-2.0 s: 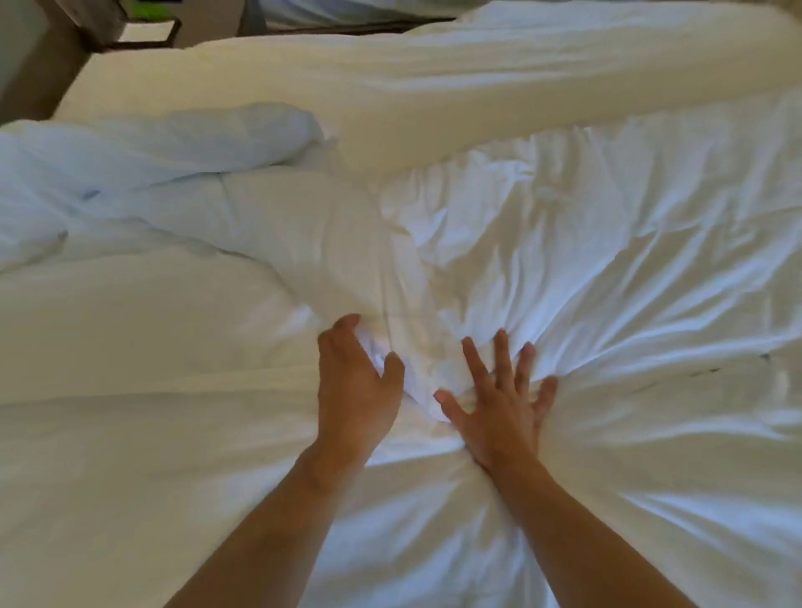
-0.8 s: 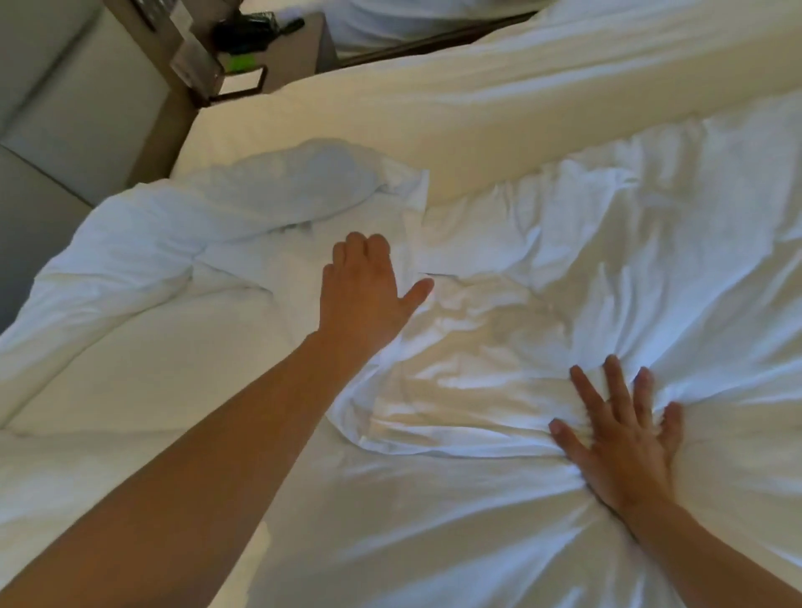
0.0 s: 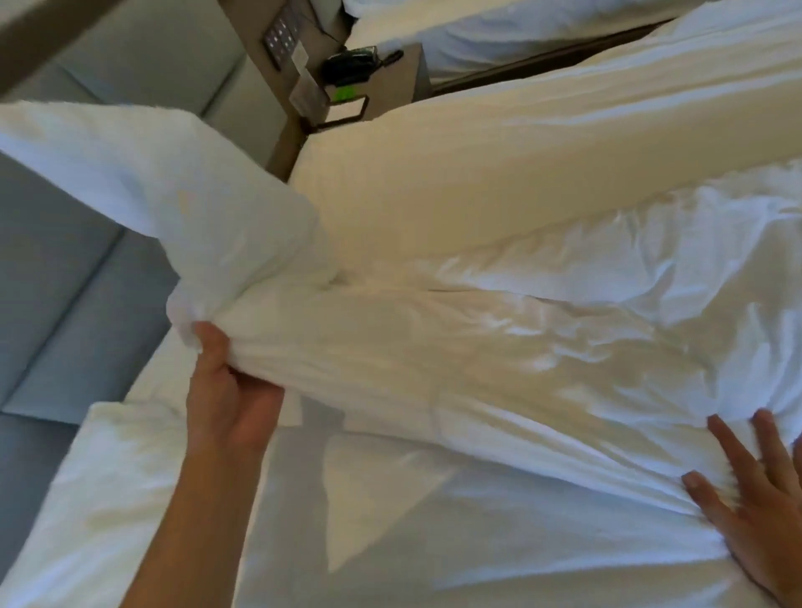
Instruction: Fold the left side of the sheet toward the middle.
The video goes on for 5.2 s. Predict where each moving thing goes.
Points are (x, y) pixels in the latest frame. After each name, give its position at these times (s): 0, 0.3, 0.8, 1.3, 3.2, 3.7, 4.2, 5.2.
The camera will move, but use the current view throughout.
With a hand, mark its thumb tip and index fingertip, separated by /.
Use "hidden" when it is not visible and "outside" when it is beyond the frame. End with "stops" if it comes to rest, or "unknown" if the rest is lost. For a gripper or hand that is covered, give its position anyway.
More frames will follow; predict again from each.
white duvet: (476, 401) (391, 451) (355, 466) (308, 471) hidden (358, 390) (324, 370) (303, 446)
right hand: (708, 468)/(721, 417) (671, 486)/(650, 432) (252, 439)/(297, 376) (318, 414)/(322, 376) (359, 286)/(395, 257) (406, 299)/(439, 260) (418, 304)/(446, 265) (378, 408)/(415, 359)

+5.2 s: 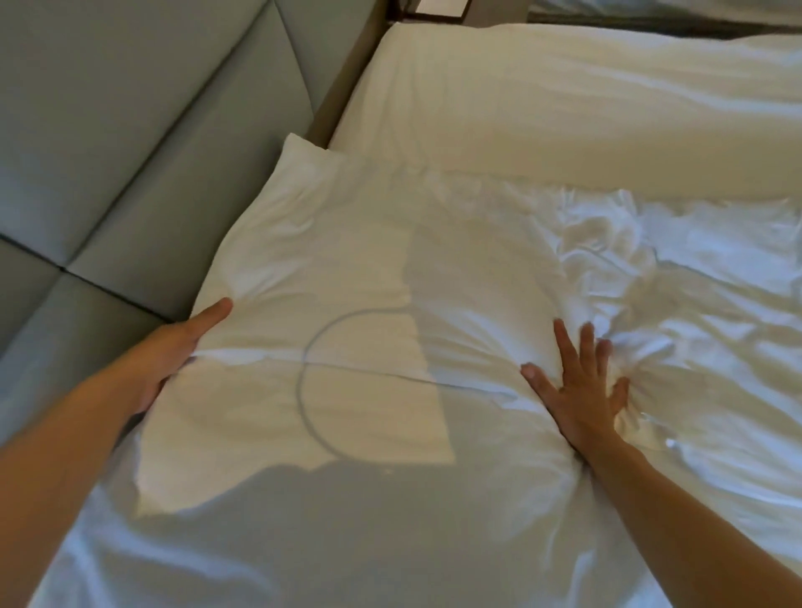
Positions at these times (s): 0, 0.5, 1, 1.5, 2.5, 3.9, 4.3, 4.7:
white duvet: (439, 389) (460, 412) outside outside outside outside (792, 361) outside
left hand: (241, 301)/(245, 326) (230, 221)/(214, 253) outside outside (778, 519)/(709, 446) (744, 258)/(697, 215) (718, 268)/(679, 227) (772, 351)/(695, 307)
right hand: (529, 365)/(559, 321) (535, 374)/(560, 330) outside outside outside outside outside outside

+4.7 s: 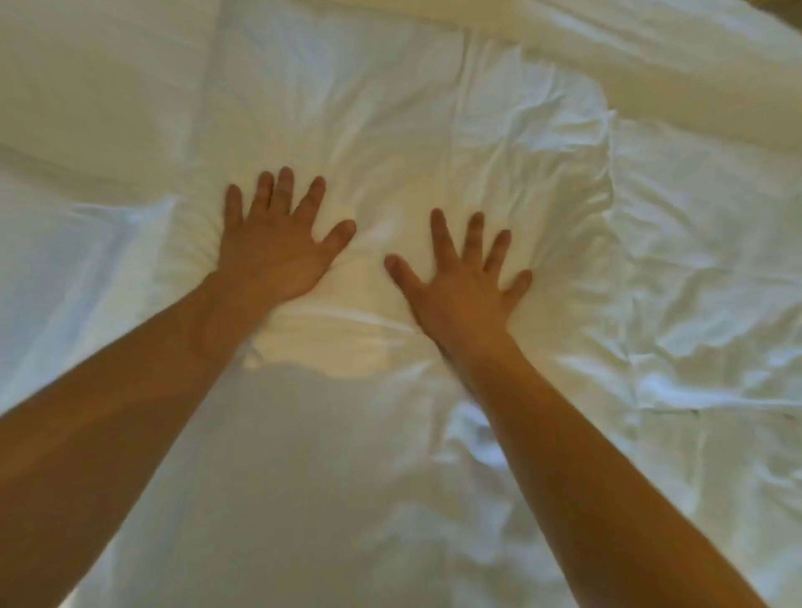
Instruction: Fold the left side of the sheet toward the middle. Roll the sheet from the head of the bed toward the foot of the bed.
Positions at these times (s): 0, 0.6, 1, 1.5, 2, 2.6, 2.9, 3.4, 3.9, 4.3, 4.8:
white duvet: (464, 326) (484, 434) (560, 420) (718, 394) outside outside outside outside outside (790, 432) (770, 428)
left hand: (350, 219)/(315, 178) (261, 531)/(214, 465) (260, 540)/(215, 467) (685, 429)/(649, 369) outside outside outside outside outside outside/(765, 360) outside/(762, 369)
right hand: (395, 254)/(439, 214) (492, 508)/(535, 450) (513, 524)/(539, 455) (763, 412)/(779, 370) outside outside outside outside outside outside outside

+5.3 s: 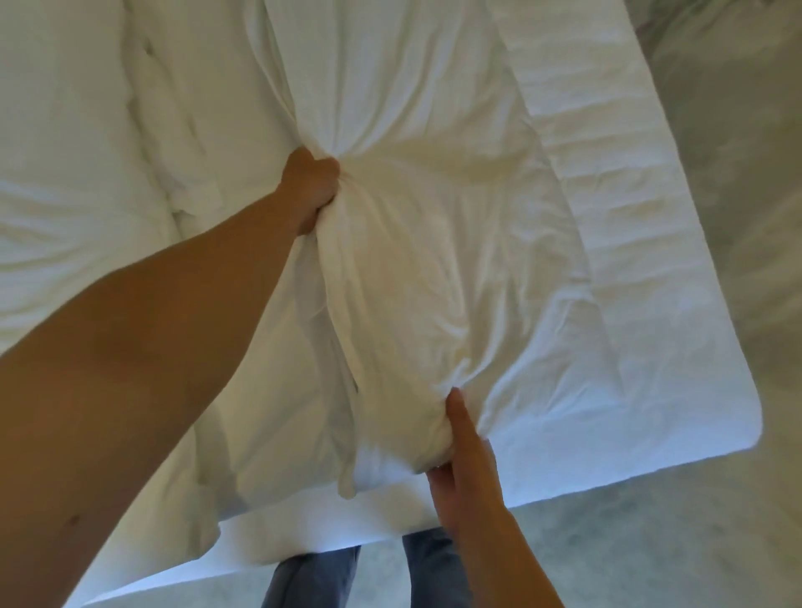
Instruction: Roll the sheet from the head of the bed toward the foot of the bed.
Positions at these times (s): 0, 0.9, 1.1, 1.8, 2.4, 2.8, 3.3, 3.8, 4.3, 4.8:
white duvet: (301, 238) (137, 236) (152, 263) (213, 276) (202, 247) (238, 181) (262, 158) (272, 177) (290, 187) (307, 214)
left hand: (332, 167)/(323, 160) (203, 273)/(194, 263) (239, 363)/(207, 332) (235, 420)/(190, 408) (224, 406)/(156, 365) (197, 35)/(115, 38) (162, 87)/(118, 83) (252, 188)/(200, 159) (254, 172)/(202, 144) (299, 204)/(268, 164)
right hand: (447, 395)/(436, 406) (322, 441)/(351, 425) (450, 392)/(447, 379) (554, 375)/(534, 372) (561, 351)/(597, 357) (359, 59)/(390, 22) (356, 91)/(377, 47) (415, 128)/(443, 150) (473, 95)/(479, 105) (522, 148)/(512, 175)

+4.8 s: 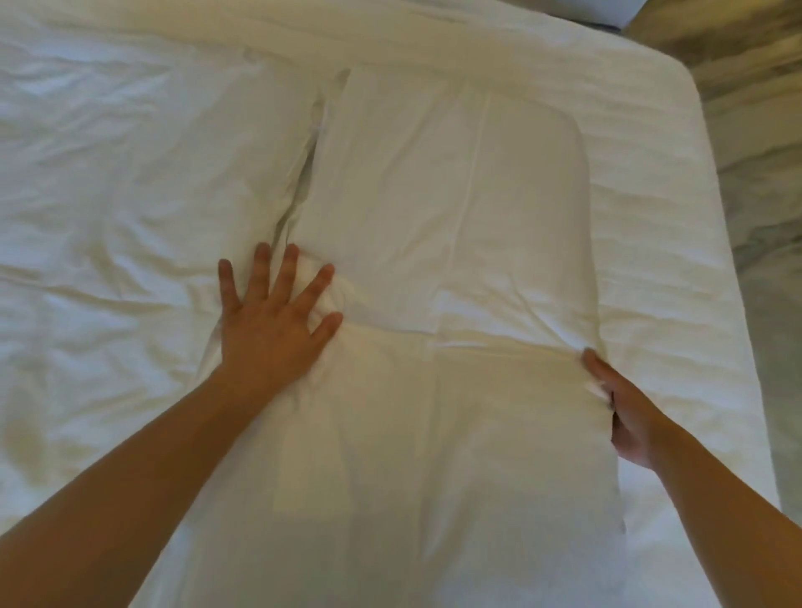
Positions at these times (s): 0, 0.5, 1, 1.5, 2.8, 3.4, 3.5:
white duvet: (338, 326) (268, 314) outside outside outside (27, 189) (17, 191)
left hand: (335, 314)/(324, 266) (254, 283)/(261, 255) outside outside outside outside outside
right hand: (584, 350)/(565, 366) (499, 179)/(469, 227) outside outside outside (6, 63)/(65, 26) outside/(60, 22)

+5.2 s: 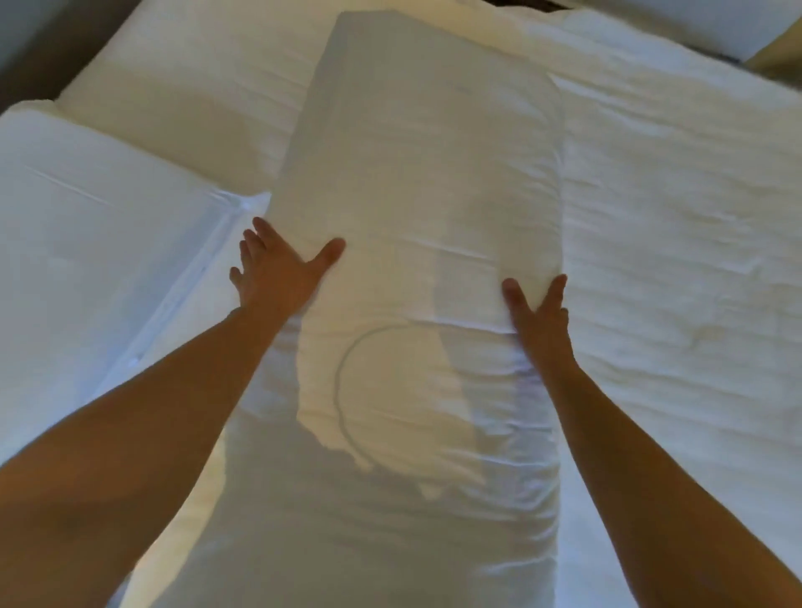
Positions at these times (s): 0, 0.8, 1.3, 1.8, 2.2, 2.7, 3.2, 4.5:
white duvet: (401, 313) (416, 272) (415, 274) (348, 260) outside outside (65, 82) (47, 138)
white pillow: (94, 270) (94, 270) (94, 270) (94, 270) (94, 270) (94, 270) (94, 270) outside
left hand: (340, 239)/(256, 226) (342, 227)/(296, 244) (333, 214)/(287, 233) (84, 100)/(121, 162) unknown
right hand: (506, 277)/(559, 276) (499, 260)/(513, 294) (507, 250)/(533, 292) (622, 218)/(564, 293) unknown

